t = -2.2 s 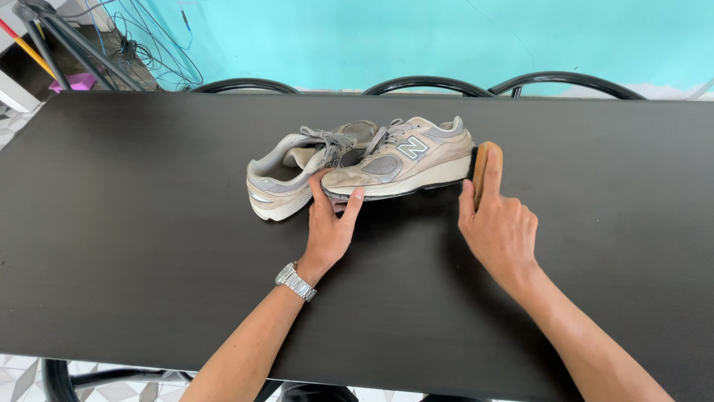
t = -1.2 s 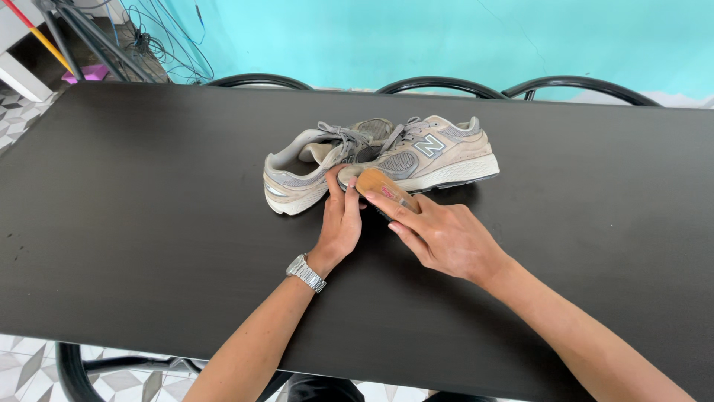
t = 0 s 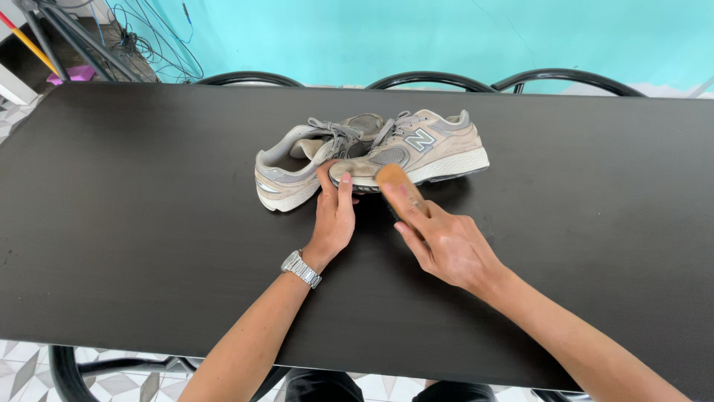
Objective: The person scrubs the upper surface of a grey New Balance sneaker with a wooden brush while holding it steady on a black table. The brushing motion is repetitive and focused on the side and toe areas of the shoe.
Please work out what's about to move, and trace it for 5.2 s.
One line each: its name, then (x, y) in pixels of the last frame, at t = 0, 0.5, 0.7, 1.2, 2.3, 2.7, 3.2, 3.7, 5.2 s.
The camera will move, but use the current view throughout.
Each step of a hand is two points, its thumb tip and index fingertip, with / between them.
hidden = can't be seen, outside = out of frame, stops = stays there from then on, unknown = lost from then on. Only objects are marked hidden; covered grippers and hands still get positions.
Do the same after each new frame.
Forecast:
wooden shoe brush: (403, 195) (440, 183) (452, 171) (480, 175) (456, 178) (492, 175) (405, 192) (458, 179) (493, 169)
left hand: (341, 174)/(340, 162) (340, 175)/(339, 162) (340, 175)/(338, 163) (340, 175)/(339, 163) (341, 174)/(339, 164) (341, 175)/(337, 164) (342, 175)/(339, 163) (343, 175)/(339, 164) (363, 178)/(338, 163)
right hand: (401, 222)/(393, 200) (440, 204)/(423, 171) (450, 193)/(444, 150) (459, 188)/(492, 150) (456, 203)/(445, 165) (478, 188)/(496, 151) (404, 219)/(398, 176) (457, 201)/(447, 164) (478, 184)/(485, 148)

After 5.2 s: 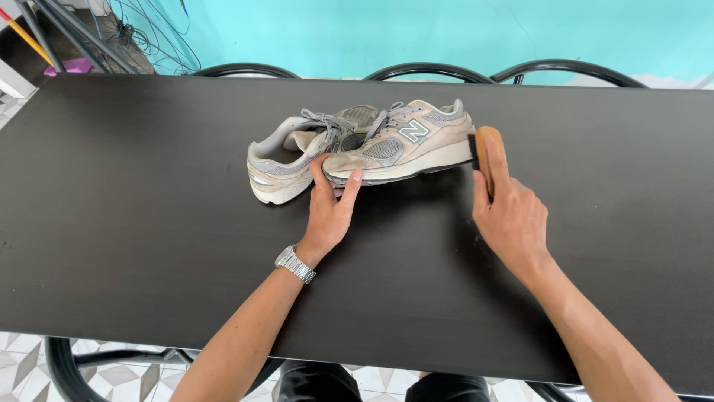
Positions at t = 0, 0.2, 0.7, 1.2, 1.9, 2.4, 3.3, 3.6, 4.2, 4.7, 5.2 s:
wooden shoe brush: (489, 161) (492, 163) (448, 183) (417, 186) (493, 159) (427, 188) (426, 174) (492, 157) (434, 180) (429, 184) (428, 185)
right hand: (473, 176)/(481, 139) (481, 174)/(496, 140) (430, 203)/(445, 159) (409, 216)/(410, 171) (483, 168)/(499, 139) (419, 210)/(431, 161) (429, 202)/(415, 168) (484, 174)/(485, 136) (431, 206)/(428, 168) (430, 205)/(428, 168) (426, 209)/(424, 170)

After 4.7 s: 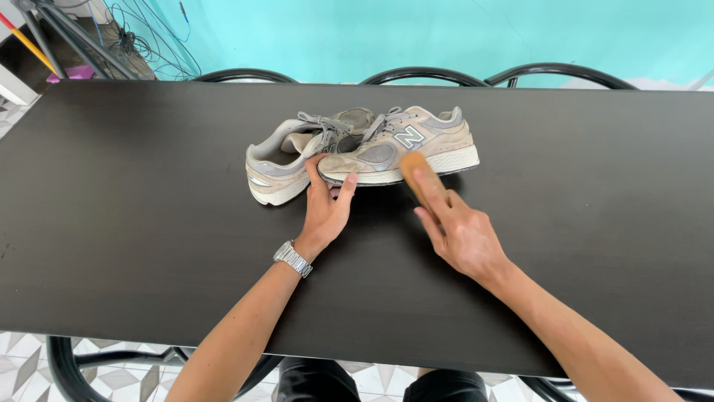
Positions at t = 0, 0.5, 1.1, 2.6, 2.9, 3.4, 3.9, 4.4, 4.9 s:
wooden shoe brush: (424, 185) (422, 186) (424, 182) (441, 175) (479, 159) (463, 167) (416, 197) (378, 187) (482, 166)
left hand: (352, 174)/(330, 156) (355, 176)/(331, 157) (355, 175)/(332, 156) (355, 175)/(330, 157) (356, 175)/(331, 157) (355, 174)/(331, 157) (341, 174)/(331, 160) stops
right hand: (425, 206)/(422, 169) (421, 209)/(418, 172) (422, 206)/(420, 170) (437, 196)/(448, 152) (465, 178)/(479, 139) (449, 188)/(457, 148) (410, 217)/(416, 170) (384, 217)/(370, 187) (472, 188)/(474, 156)

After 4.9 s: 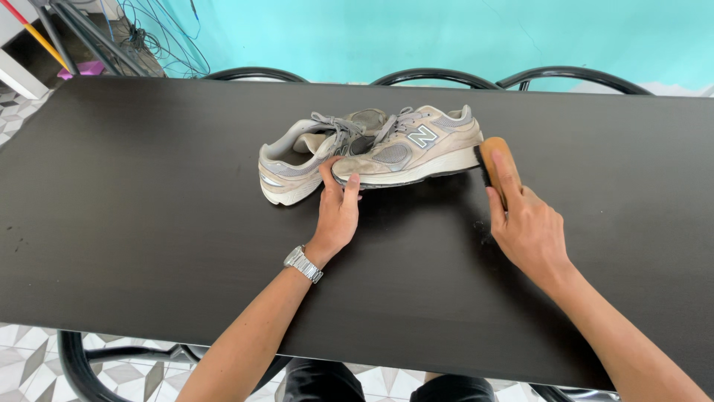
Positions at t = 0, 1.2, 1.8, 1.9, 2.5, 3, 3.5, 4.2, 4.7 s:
wooden shoe brush: (498, 171) (392, 181) (506, 169) (499, 174) (408, 192) (401, 190) (502, 165) (380, 199) (458, 183)
left hand: (353, 175)/(343, 161) (338, 171)/(346, 157) (353, 174)/(345, 162) (353, 173)/(345, 161) (353, 174)/(348, 160) (346, 175)/(348, 157) stops
right hand: (487, 193)/(490, 160) (401, 207)/(378, 178) (494, 181)/(500, 148) (485, 187)/(495, 151) (400, 217)/(398, 176) (404, 218)/(398, 201) (496, 184)/(496, 149) (381, 228)/(368, 196) (459, 210)/(447, 184)

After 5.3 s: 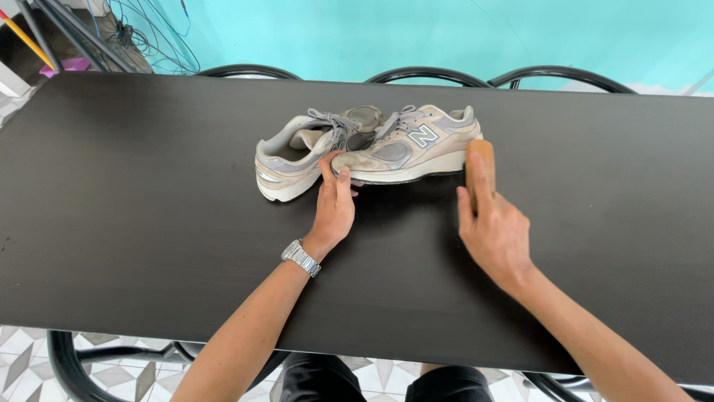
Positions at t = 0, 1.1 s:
wooden shoe brush: (479, 175) (481, 156)
right hand: (463, 192)/(474, 154) (478, 182)/(467, 152)

